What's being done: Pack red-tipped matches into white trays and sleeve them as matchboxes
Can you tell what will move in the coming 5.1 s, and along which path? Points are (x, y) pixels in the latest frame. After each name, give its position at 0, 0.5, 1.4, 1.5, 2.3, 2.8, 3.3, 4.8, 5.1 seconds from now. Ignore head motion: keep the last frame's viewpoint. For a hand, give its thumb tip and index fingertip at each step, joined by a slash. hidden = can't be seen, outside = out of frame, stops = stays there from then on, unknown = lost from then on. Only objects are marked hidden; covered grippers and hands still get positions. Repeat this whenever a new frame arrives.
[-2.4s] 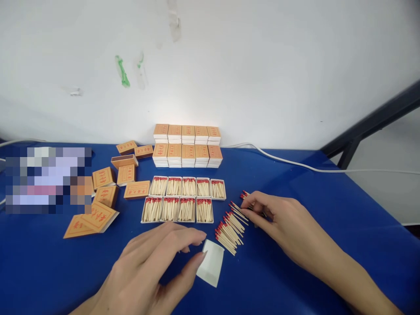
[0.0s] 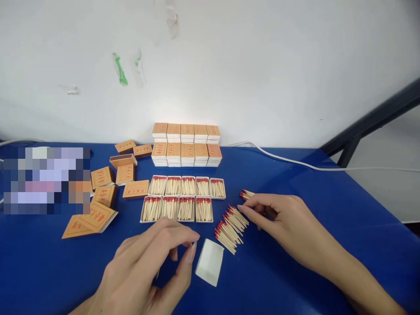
bunch of red-tipped matches: (235, 221) (235, 221) (235, 221) (235, 221) (235, 221) (235, 221) (233, 220) (242, 211) (232, 231)
left hand: (183, 244)/(197, 241) (183, 247)/(199, 244) (184, 246)/(198, 242) (184, 246)/(198, 242) (184, 249)/(199, 245) (184, 249)/(200, 247) (202, 266)/(214, 239) (193, 279)/(206, 257) (194, 279)/(202, 259)
right hand: (239, 206)/(247, 221) (252, 200)/(252, 201) (249, 199)/(249, 201) (249, 201)/(249, 202) (247, 204)/(258, 216) (239, 205)/(242, 215) (233, 215)/(244, 216) (239, 210)/(247, 219) (228, 232)/(236, 242)

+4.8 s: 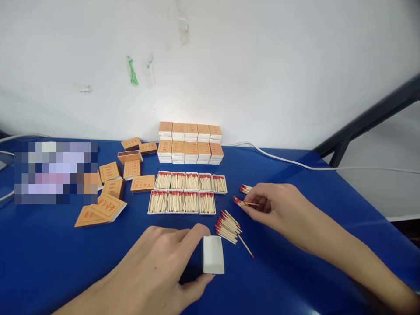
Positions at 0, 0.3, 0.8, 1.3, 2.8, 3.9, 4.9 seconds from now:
white matchbox tray: (213, 255) (213, 253) (211, 255) (206, 261) (214, 260) (211, 261) (211, 264)
bunch of red-tipped matches: (243, 203) (235, 218) (217, 246) (215, 252) (211, 266) stops
single red-tipped match: (246, 246) (246, 246) hidden hidden (249, 247) (223, 241) (194, 262)
left hand: (198, 265)/(211, 244) (199, 264)/(207, 246) (200, 272)/(200, 247) (197, 282)/(198, 261) (202, 267)/(208, 259) (204, 269)/(205, 260) (189, 275)/(191, 252)
right hand: (240, 202)/(248, 211) (232, 220)/(238, 229) (218, 245)/(225, 256) (228, 257)/(234, 271) (255, 252)/(256, 260) (230, 261)/(221, 279) (206, 279)/(204, 264)

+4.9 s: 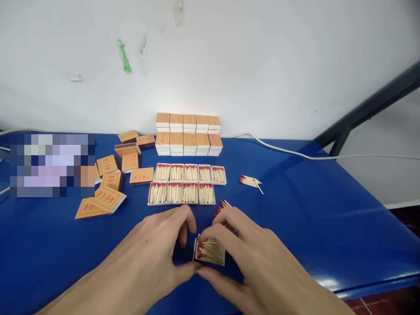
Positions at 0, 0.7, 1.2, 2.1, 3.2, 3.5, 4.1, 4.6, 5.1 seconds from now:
bunch of red-tipped matches: (224, 207) (224, 207) (224, 207) (225, 217) (219, 240) (217, 246) (218, 250) (222, 247) (211, 243)
single red-tipped match: (194, 249) (197, 232) (210, 252) hidden hidden hidden hidden hidden hidden
single red-tipped match: hidden hidden hidden hidden hidden hidden (210, 241) (207, 227) (207, 229)
left hand: (189, 262)/(190, 240) (188, 224)/(185, 239) (201, 253)/(201, 259) (194, 255)/(195, 257) (205, 229)/(214, 238) (204, 233)/(208, 252) (203, 233)/(206, 254) (199, 219)/(195, 235) (203, 222)/(195, 242)
right hand: (205, 265)/(203, 251) (226, 255)/(209, 234) (221, 262)/(210, 224) (226, 215)/(228, 222) (236, 236)/(221, 248) (224, 248)/(219, 261) (235, 257)/(221, 263) (241, 252)/(225, 263) (225, 248)/(215, 261)

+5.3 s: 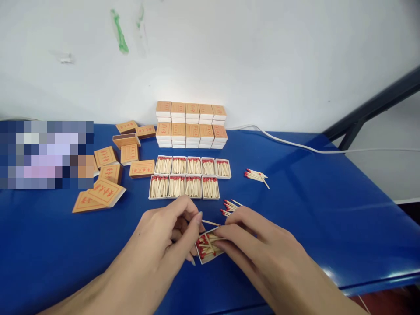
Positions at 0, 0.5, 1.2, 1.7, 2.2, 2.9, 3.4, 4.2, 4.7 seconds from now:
single red-tipped match: (211, 223) (210, 221) (210, 219) (210, 218) (216, 213) (234, 241) (217, 241) hidden hidden
left hand: (208, 213)/(198, 236) (209, 214)/(200, 236) (206, 210)/(196, 233) (206, 210)/(196, 233) (204, 210)/(199, 228) (225, 232)/(220, 248) (204, 253)/(214, 220) (206, 252)/(215, 243) (201, 250)/(214, 241)
right hand: (234, 243)/(216, 254) (224, 246)/(209, 256) (223, 243)/(215, 254) (232, 240)/(235, 247) (227, 250)/(226, 255) (236, 239)/(240, 244) (225, 246)/(219, 249) (226, 237)/(221, 241) (235, 231)/(230, 237)

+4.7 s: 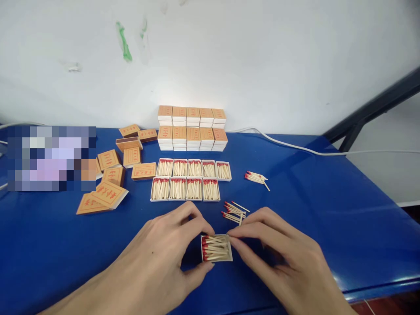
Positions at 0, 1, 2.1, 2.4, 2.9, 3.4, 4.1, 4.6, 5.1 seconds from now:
white matchbox tray: (217, 249) (217, 250) (216, 241) (216, 241) (215, 241) (216, 238) (221, 239) stops
small bunch of red-tipped matches: (235, 213) (233, 212) (243, 209) (248, 203) (214, 239) (216, 234) (221, 234) (219, 237) (220, 238)
left hand: (202, 252)/(215, 243) (205, 257)/(216, 244) (209, 244)/(218, 240) (209, 244)/(218, 240) (204, 251)/(215, 224) (204, 249)/(210, 232) (211, 234)/(220, 243) (211, 234)/(221, 247) (206, 248)/(220, 239)
right hand: (235, 233)/(230, 239) (238, 219)/(236, 223) (251, 213)/(245, 219) (253, 209)/(253, 215) (235, 246)/(223, 249) (239, 243)/(223, 249) (229, 237)/(221, 231) (229, 235)/(220, 237) (230, 235)/(219, 235)

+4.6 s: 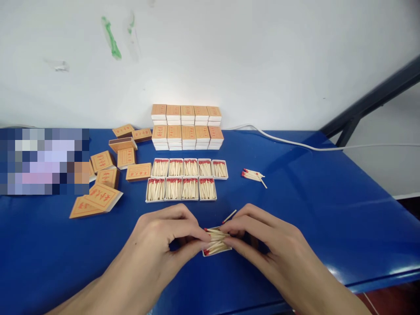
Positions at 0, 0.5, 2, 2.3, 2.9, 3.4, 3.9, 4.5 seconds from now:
single red-tipped match: (229, 217) (229, 217) (229, 217) (229, 217) (229, 217) (230, 219) (230, 219) (218, 243)
left hand: (208, 235)/(217, 247) (204, 248)/(216, 239) (207, 240)/(230, 237) (207, 242)/(226, 237) (208, 241)/(219, 247) (206, 241)/(222, 248) (207, 245)/(225, 229) (202, 246)/(205, 240)
right hand: (226, 235)/(217, 237) (227, 235)/(215, 235) (236, 230)/(229, 231) (226, 231)/(227, 230) (231, 232)/(226, 239) (239, 217)/(233, 219) (238, 215)/(236, 218) (226, 244)/(222, 247)

